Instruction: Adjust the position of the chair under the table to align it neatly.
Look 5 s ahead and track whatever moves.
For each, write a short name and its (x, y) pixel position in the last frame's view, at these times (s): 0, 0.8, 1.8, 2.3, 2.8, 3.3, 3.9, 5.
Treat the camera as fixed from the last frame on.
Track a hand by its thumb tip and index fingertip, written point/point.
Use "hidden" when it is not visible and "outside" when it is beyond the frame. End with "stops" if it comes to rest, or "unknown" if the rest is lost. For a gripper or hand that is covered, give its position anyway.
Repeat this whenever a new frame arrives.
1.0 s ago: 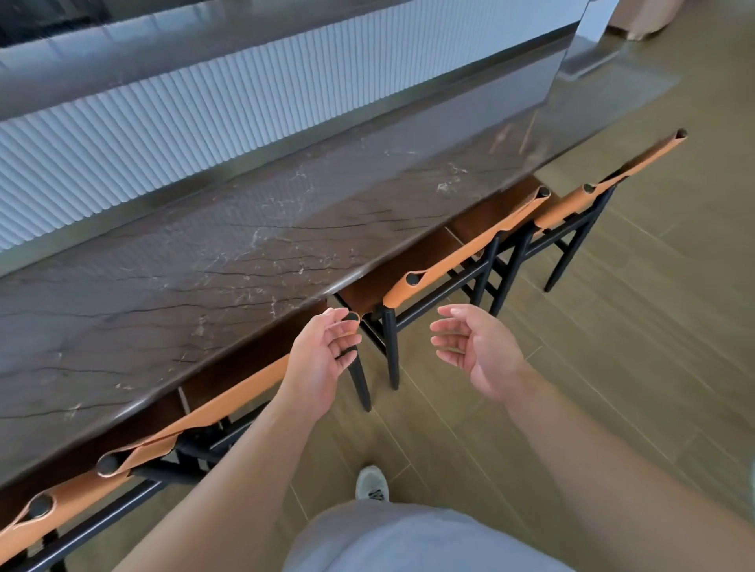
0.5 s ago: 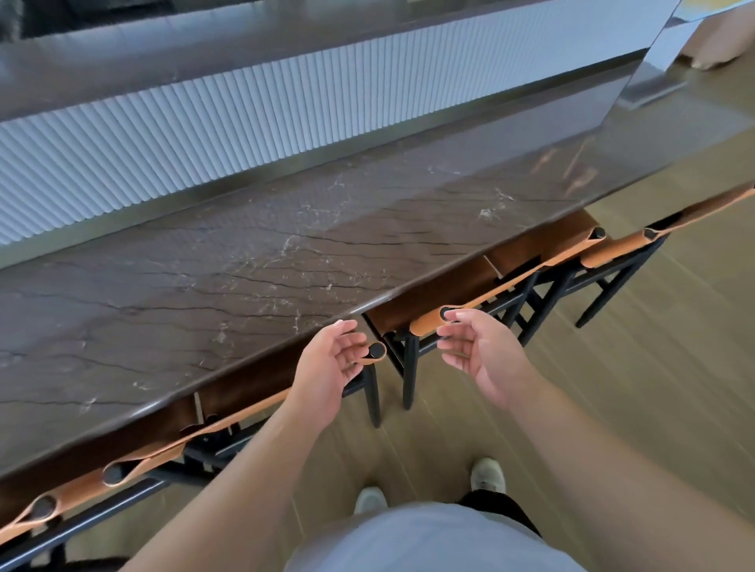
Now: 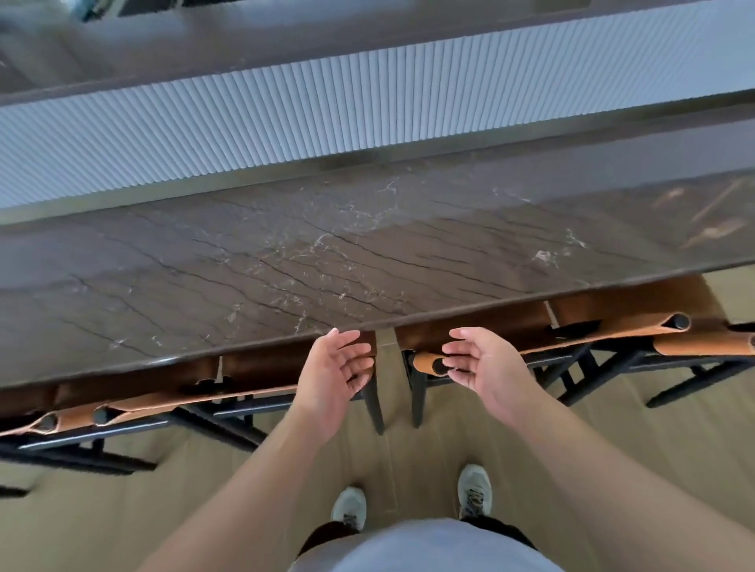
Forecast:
orange leather chair with black legs: (230, 397) (234, 394) (233, 396) (239, 383) stops
orange leather chair with black legs: (549, 344) (546, 343) (538, 346) (534, 340) (519, 348) stops
left hand: (336, 334)/(361, 336) (355, 384)/(363, 365) (357, 377)/(352, 368) (368, 333)/(368, 332) (381, 286)/(391, 284) (502, 326)/(511, 321) outside outside
right hand: (457, 336)/(448, 337) (434, 373)/(430, 347) (426, 365)/(416, 353) (400, 355)/(402, 342) (484, 311)/(475, 308) (617, 354)/(601, 346) outside outside

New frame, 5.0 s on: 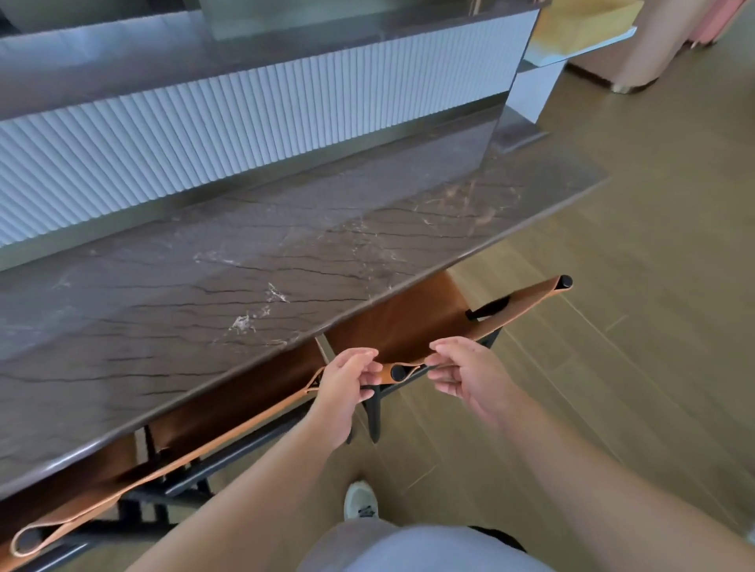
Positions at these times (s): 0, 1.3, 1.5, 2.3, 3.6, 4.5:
orange leather chair with black legs: (206, 442) (206, 442) (206, 442) (206, 442) (199, 442) (191, 445)
orange leather chair with black legs: (460, 330) (460, 333) (459, 332) (441, 314) (470, 303) (463, 305)
left hand: (368, 358)/(378, 355) (413, 375)/(410, 359) (410, 375)/(409, 357) (389, 343)/(389, 331) (336, 387)/(328, 380) (337, 374)/(326, 367)
right hand: (439, 349)/(428, 349) (554, 297)/(539, 298) (558, 288)/(543, 292) (540, 267)/(531, 274) (403, 345)/(395, 335) (385, 354)/(382, 345)

